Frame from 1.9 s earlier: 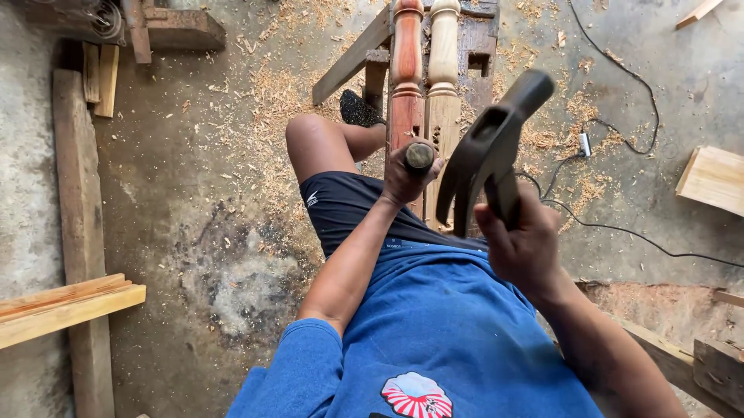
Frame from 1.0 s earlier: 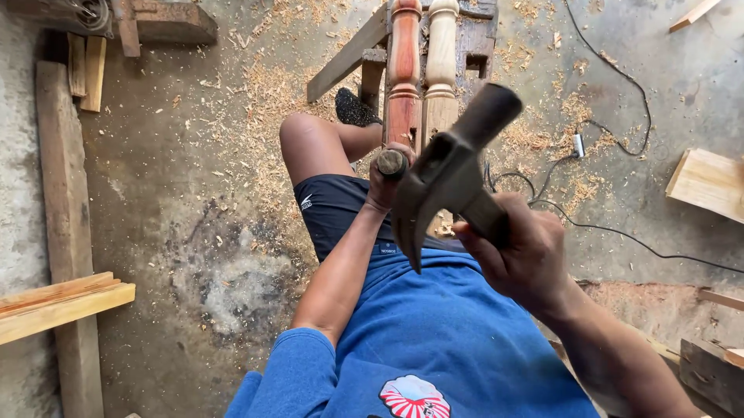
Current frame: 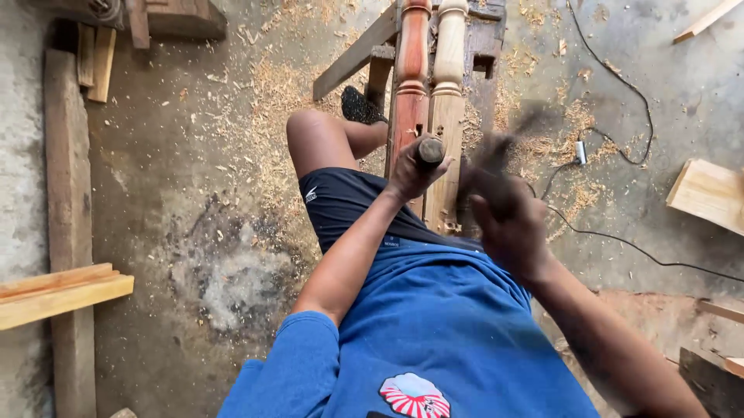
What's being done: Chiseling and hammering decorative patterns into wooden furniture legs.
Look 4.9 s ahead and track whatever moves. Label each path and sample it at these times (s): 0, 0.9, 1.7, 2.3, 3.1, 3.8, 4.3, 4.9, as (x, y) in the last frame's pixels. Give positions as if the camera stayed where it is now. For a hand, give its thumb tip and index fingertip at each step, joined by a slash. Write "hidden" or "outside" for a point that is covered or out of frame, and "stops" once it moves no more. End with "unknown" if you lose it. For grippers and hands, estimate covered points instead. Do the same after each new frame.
claw hammer: (494, 186) (508, 177) (477, 182) (513, 231) (470, 188) (489, 173) (489, 216) (495, 208)
wide chisel with black ribbed handle: (427, 154) (403, 151) (430, 158) (374, 127) (409, 145) (417, 143) (408, 164) (397, 122)
left hand: (450, 161)/(441, 152) (430, 155)/(422, 148) (452, 164)/(446, 148) (404, 123)/(391, 118) (432, 146)/(424, 141) (442, 157)/(436, 137) (428, 156)/(421, 151) (424, 123)/(414, 118)
right hand: (474, 197)/(489, 185) (490, 206)/(498, 210) (469, 202)/(479, 182) (501, 247)/(496, 260) (461, 209)/(479, 194) (478, 199)/(490, 189) (479, 228)/(483, 228) (484, 217)/(480, 232)

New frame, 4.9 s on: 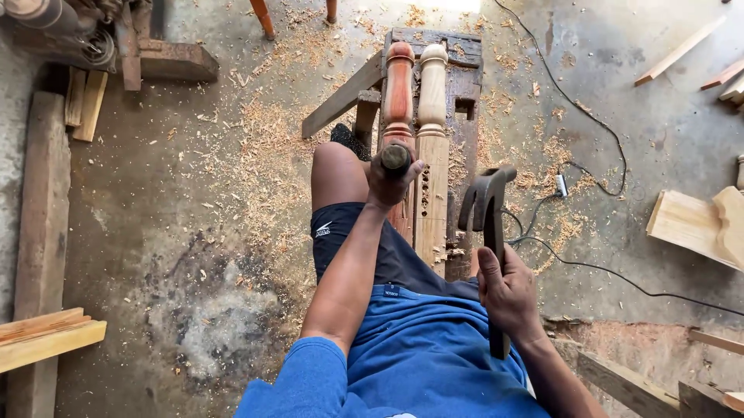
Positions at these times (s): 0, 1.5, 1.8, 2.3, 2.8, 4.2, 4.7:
claw hammer: (493, 242) (488, 215) (487, 217) (535, 300) (554, 300) (528, 318) (518, 303)
wide chisel with black ribbed handle: (394, 161) (406, 171) (378, 171) (541, 138) (492, 108) (465, 125) (465, 125)
narrow chisel with wooden handle: hidden hidden hidden hidden hidden (476, 195) (407, 158)
left hand: (420, 162)/(411, 157) (425, 174)/(418, 164) (409, 170)/(400, 168) (526, 156)/(559, 140) (489, 122)/(494, 120) (500, 200)/(500, 196) (439, 155)/(422, 149)
right hand: (483, 250)/(479, 265) (463, 228)/(472, 216) (477, 227)/(482, 235) (540, 279)/(528, 293) (561, 282)/(548, 293) (536, 295)/(526, 310) (522, 279)/(514, 296)

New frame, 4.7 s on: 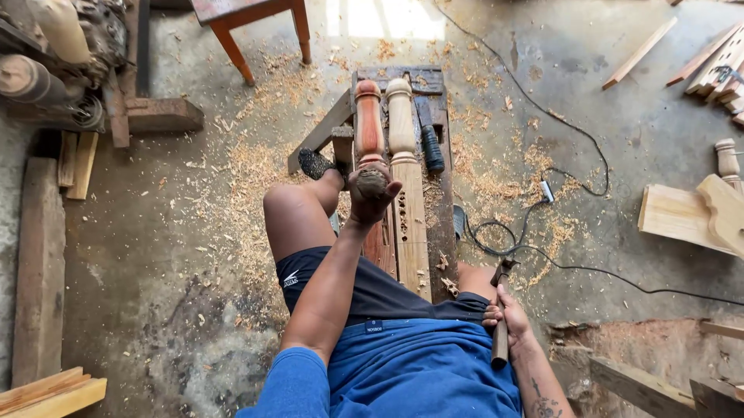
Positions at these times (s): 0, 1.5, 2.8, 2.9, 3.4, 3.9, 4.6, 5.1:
claw hammer: (501, 308) (503, 297) (429, 97) (435, 96) (418, 122) (427, 109) (420, 131) (440, 158)
narrow chisel with wooden handle: (371, 189) (381, 142) (385, 157) (389, 150) (385, 164) (383, 170) (384, 167) (392, 184)
left hand: (400, 184)/(384, 178) (401, 128)/(396, 136) (403, 139)/(400, 150) (405, 137)/(401, 149) (403, 146)/(399, 158) (399, 150)/(399, 160) (397, 149)/(396, 157) (409, 174)/(405, 177)
right hand: (502, 283)/(496, 301) (495, 277)/(495, 296) (402, 93)/(426, 105) (403, 75)/(418, 94) (403, 131)/(419, 129) (410, 113)/(429, 122) (409, 140)/(426, 139) (423, 160)/(439, 173)

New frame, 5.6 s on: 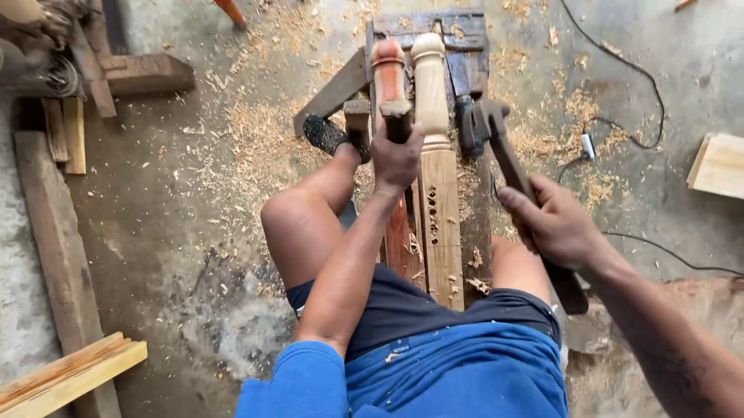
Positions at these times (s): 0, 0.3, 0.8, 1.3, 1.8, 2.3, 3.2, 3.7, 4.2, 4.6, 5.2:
claw hammer: (517, 186) (553, 78) (508, 54) (482, 61) (541, 197) (556, 223) (499, 121) (498, 69) (483, 83) (491, 127) (550, 280)
narrow chisel with wooden handle: (399, 142) (405, 140) (404, 149) (410, 149) (423, 216) (420, 116) (413, 119) (404, 130) (404, 132) (406, 130) (416, 199)
left hand: (419, 129)/(413, 131) (423, 120)/(415, 133) (420, 127)/(417, 138) (425, 132)/(419, 141) (428, 196)/(431, 194) (453, 102)/(440, 113) (434, 102)/(427, 105) (423, 109)/(416, 114) (422, 114)/(417, 114) (423, 118)/(412, 109) (457, 227)/(447, 196)
right hand: (507, 194)/(513, 208) (527, 49)/(535, 57) (469, 7)/(471, 43) (458, 16)/(466, 47) (527, 194)/(526, 215) (545, 223)/(535, 232) (479, 102)/(497, 104) (466, 74)/(478, 74) (463, 64)/(471, 53) (478, 128)/(472, 122) (527, 270)/(531, 272)

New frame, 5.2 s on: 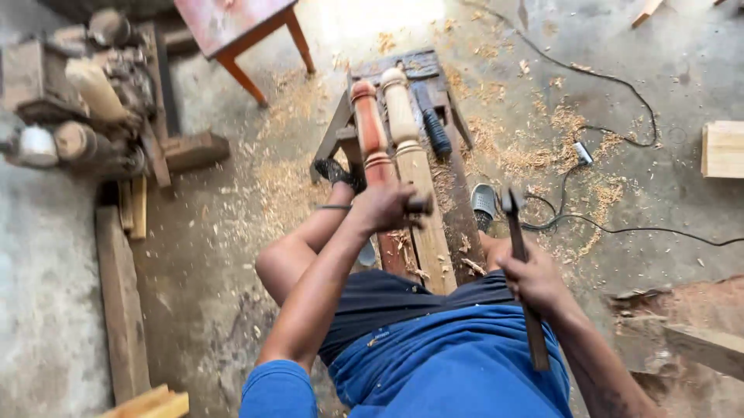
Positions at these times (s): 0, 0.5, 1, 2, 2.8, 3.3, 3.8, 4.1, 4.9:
claw hammer: (522, 265) (522, 296) (505, 297) (493, 282) (434, 258) (505, 277) (532, 290) (521, 282) (527, 278)
narrow chisel with wooden handle: (384, 207) (365, 220) (376, 221) (377, 215) (383, 229) (387, 236) (413, 285) (409, 268) (418, 260)
left hand: (423, 225)/(410, 202) (399, 216)/(402, 212) (395, 201)/(386, 208) (405, 202)/(395, 211) (405, 211)/(397, 208) (418, 216)/(401, 218) (437, 320)/(427, 301) (421, 272)/(405, 254) (444, 290)/(423, 267)
right hand: (498, 258)/(504, 261) (498, 289)/(510, 294) (482, 289)/(494, 295) (469, 281)/(471, 271) (425, 265)/(425, 238) (484, 260)/(491, 283) (520, 272)/(512, 272) (514, 261)/(506, 275) (517, 253)/(511, 269)

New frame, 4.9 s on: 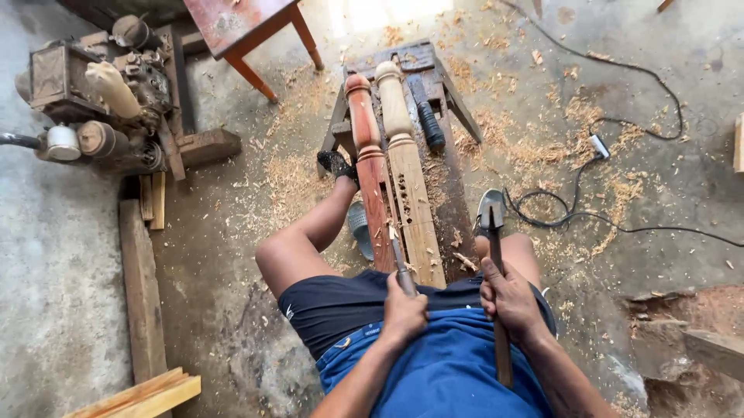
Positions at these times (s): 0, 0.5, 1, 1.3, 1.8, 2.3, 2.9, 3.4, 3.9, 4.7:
claw hammer: (498, 284) (503, 285) (495, 295) (494, 299) (495, 297) (495, 296) (494, 276) (451, 305) (438, 325) (442, 290)
narrow chisel with wooden handle: (401, 267) (352, 206) (390, 209) (366, 203) (360, 226) (390, 259) (393, 255) (392, 244) (393, 248) (368, 226)
left hand: (424, 297)/(406, 274) (369, 226)/(352, 204) (380, 222)/(380, 206) (378, 204)/(375, 193) (367, 219)/(367, 220) (395, 266)/(392, 255) (400, 247)/(404, 257) (400, 241)/(403, 252) (400, 240)/(402, 250) (368, 198)/(373, 202)
right hand: (488, 260)/(484, 276) (495, 263)/(490, 279) (489, 265)/(483, 280) (489, 268)/(483, 285) (491, 268)/(484, 284) (487, 266)/(483, 284) (482, 264)/(481, 280) (447, 314)/(455, 300) (439, 336)/(442, 318) (426, 299)/(440, 289)

